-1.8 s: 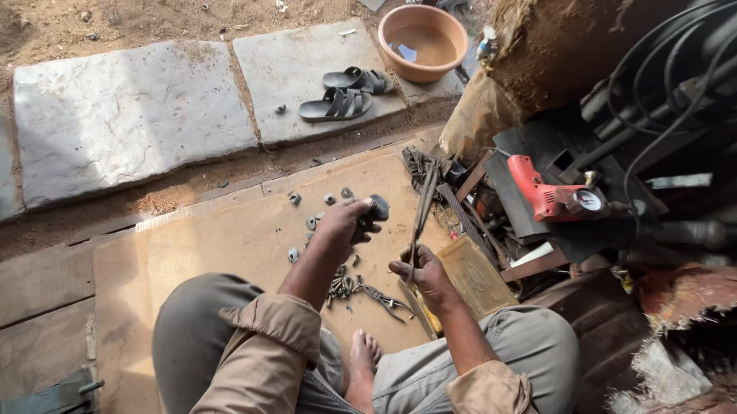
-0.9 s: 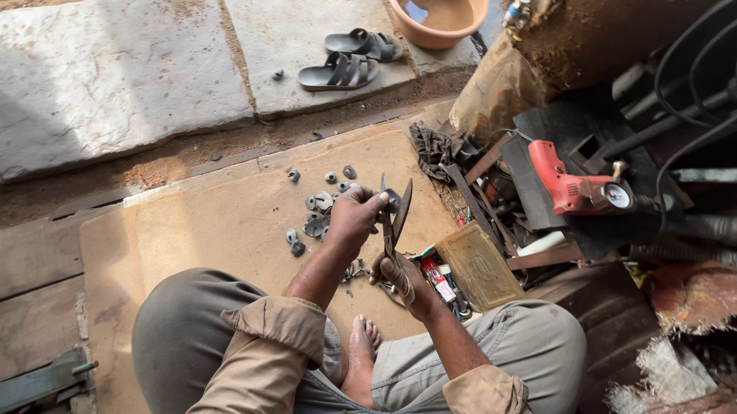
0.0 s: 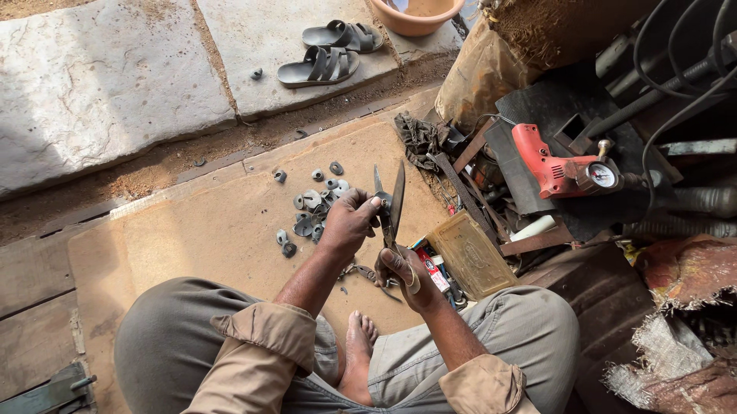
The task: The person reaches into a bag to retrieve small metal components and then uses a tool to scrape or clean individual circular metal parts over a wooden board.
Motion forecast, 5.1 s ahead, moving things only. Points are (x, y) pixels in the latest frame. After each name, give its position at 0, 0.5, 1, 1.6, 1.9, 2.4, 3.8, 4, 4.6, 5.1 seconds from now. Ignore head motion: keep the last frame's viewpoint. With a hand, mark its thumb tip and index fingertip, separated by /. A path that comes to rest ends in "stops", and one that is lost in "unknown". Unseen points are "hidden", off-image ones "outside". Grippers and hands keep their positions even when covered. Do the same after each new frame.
round black rubber valve base: (382, 204) (388, 208) (378, 204) (377, 219) (364, 216) (382, 204) (376, 223) (375, 220) (377, 200) (374, 203)
left hand: (378, 198)/(378, 207) (383, 205)/(382, 210) (375, 199)/(374, 205) (375, 210)/(373, 216) (369, 204)/(363, 210) (380, 201)/(383, 217) (377, 218)/(370, 229) (375, 214)/(365, 225) (372, 199)/(366, 213) (369, 199)/(372, 209)
right hand: (389, 253)/(381, 269) (390, 253)/(378, 268) (382, 262)/(384, 272) (382, 261)/(377, 274) (376, 270)/(382, 278) (379, 257)/(381, 264) (381, 270)/(374, 281) (380, 267)/(378, 275) (378, 263)/(383, 267) (371, 260)/(374, 266)

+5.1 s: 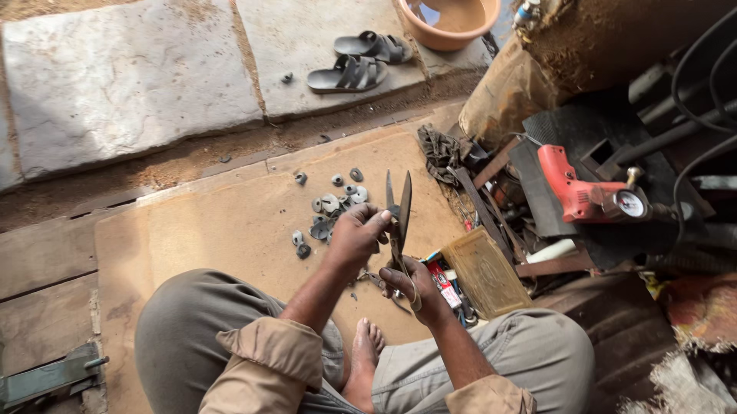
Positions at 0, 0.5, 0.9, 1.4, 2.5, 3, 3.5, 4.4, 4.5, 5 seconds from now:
round black rubber valve base: (393, 215) (388, 231) (376, 225) (395, 212) (389, 219) (381, 219) (383, 224) (382, 212) stops
left hand: (388, 211)/(390, 221) (392, 229)/(386, 239) (381, 220)/(377, 223) (401, 230)/(384, 217) (391, 233)/(387, 226) (384, 227)/(383, 217) (388, 235)/(382, 235) (377, 226)/(376, 216) stops

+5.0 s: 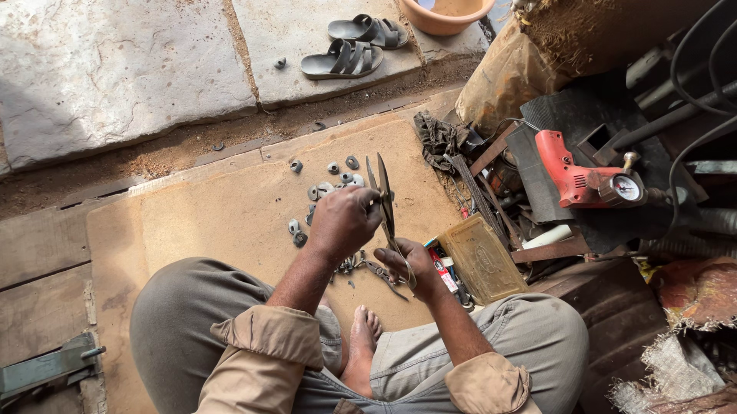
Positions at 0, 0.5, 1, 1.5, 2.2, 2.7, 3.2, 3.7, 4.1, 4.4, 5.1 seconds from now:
large metal scissors: (388, 222) (395, 231) (351, 301) (361, 295) stops
round black rubber valve base: (382, 198) (347, 167) (401, 148) stops
thin metal valve stem: hidden (338, 172) (349, 193) (354, 189) (357, 186) (379, 195) (396, 210) (398, 207) (394, 207) (393, 209) (387, 211)
small round metal threading tool: hidden hidden hidden hidden hidden (419, 219) (414, 208) (410, 205) (408, 211) (404, 212) (396, 211)
left hand: (374, 203)/(374, 201) (348, 185)/(343, 189) (344, 199)/(333, 187) (356, 193)/(354, 197) (367, 187)/(365, 187) (384, 201)/(379, 191) (394, 217)/(392, 207) (393, 215)/(390, 205) (391, 215)/(388, 207) (389, 212)/(387, 205) (389, 211)/(381, 213)
right hand: (378, 252)/(385, 261) (383, 257)/(391, 261) (377, 319)/(379, 316) (382, 287)/(380, 288) (396, 286)/(395, 281) (408, 221)/(406, 217) (426, 207)/(420, 206) (423, 204)/(416, 202) (419, 208)/(416, 212) (413, 211)/(407, 214) (404, 219)/(397, 213)

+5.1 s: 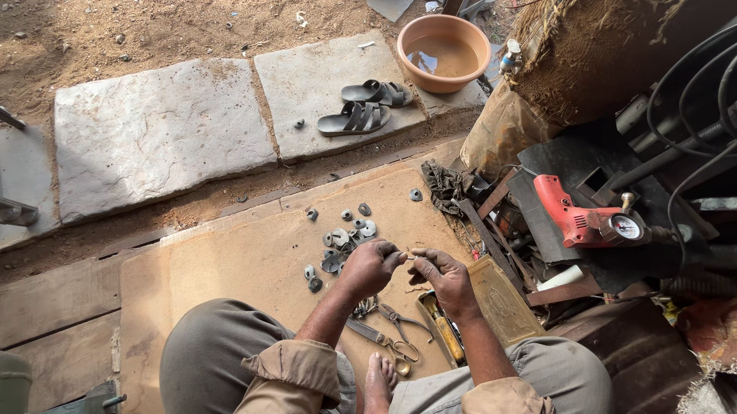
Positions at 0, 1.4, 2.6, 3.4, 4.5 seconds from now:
right hand: (421, 262)/(414, 256) (424, 260)/(419, 256) (428, 254)/(422, 267) (431, 255)/(426, 260) (432, 256)/(429, 265)

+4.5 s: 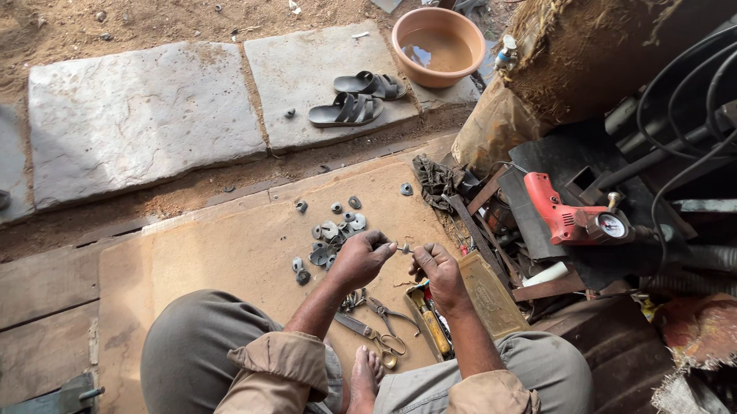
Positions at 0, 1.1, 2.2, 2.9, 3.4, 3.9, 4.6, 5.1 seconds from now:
small round metal threading tool: (407, 248) (400, 245) (404, 252) (419, 253) hidden hidden (408, 252) (391, 252)
thin metal valve stem: hidden hidden hidden hidden hidden hidden (369, 231) (381, 245)
left hand: (395, 246)/(389, 249) (388, 243)/(382, 244) (397, 250)/(389, 257) (388, 240)/(386, 255) (356, 224)/(350, 228) (332, 215)/(331, 218) (366, 223)/(382, 227) (378, 236)/(385, 246)
right hand: (418, 250)/(415, 259) (415, 246)/(407, 254) (402, 259)/(396, 250) (416, 257)/(417, 255) (441, 273)/(451, 273) (433, 270)/(435, 265) (414, 252)/(413, 243) (395, 258)/(395, 253)

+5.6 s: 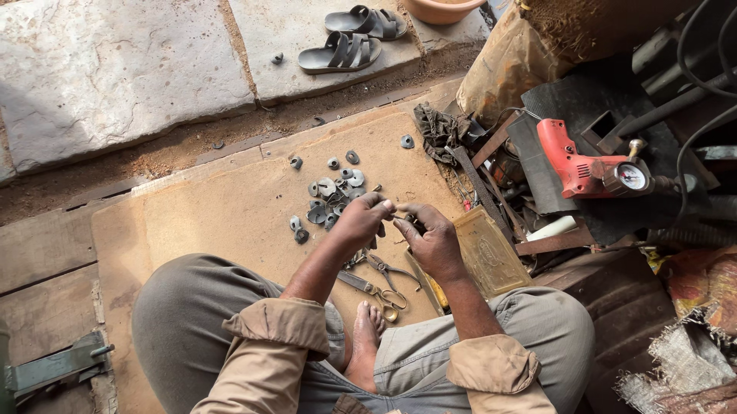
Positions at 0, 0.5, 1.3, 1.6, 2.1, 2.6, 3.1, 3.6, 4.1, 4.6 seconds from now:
left hand: (390, 203)/(392, 213) (401, 208)/(397, 211) (405, 205)/(402, 205) (403, 207)/(403, 207) (399, 209)/(397, 214) (398, 213)/(394, 220) (402, 212)/(396, 219) (402, 212)/(394, 219) (402, 209)/(393, 218) (397, 208)/(388, 217)
right hand: (396, 224)/(402, 211) (412, 214)/(413, 210) (417, 217)/(407, 210) (413, 222)/(409, 217) (404, 227)/(403, 221) (405, 219)/(404, 208) (415, 219)/(410, 224) (415, 215)/(409, 216) (424, 205)/(420, 224) (423, 205)/(417, 223)

